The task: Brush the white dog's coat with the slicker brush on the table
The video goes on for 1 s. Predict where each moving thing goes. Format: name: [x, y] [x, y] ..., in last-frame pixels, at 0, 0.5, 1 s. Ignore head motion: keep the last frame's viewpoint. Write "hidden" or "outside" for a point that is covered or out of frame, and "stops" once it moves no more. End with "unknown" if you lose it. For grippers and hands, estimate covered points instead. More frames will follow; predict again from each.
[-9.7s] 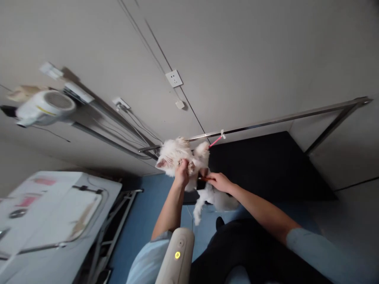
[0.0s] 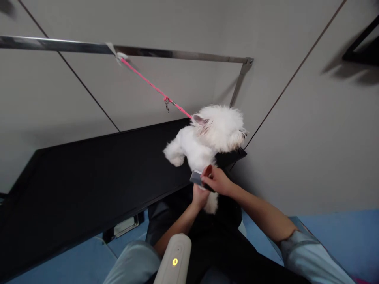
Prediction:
slicker brush: [201, 177] [201, 173] [209, 168]

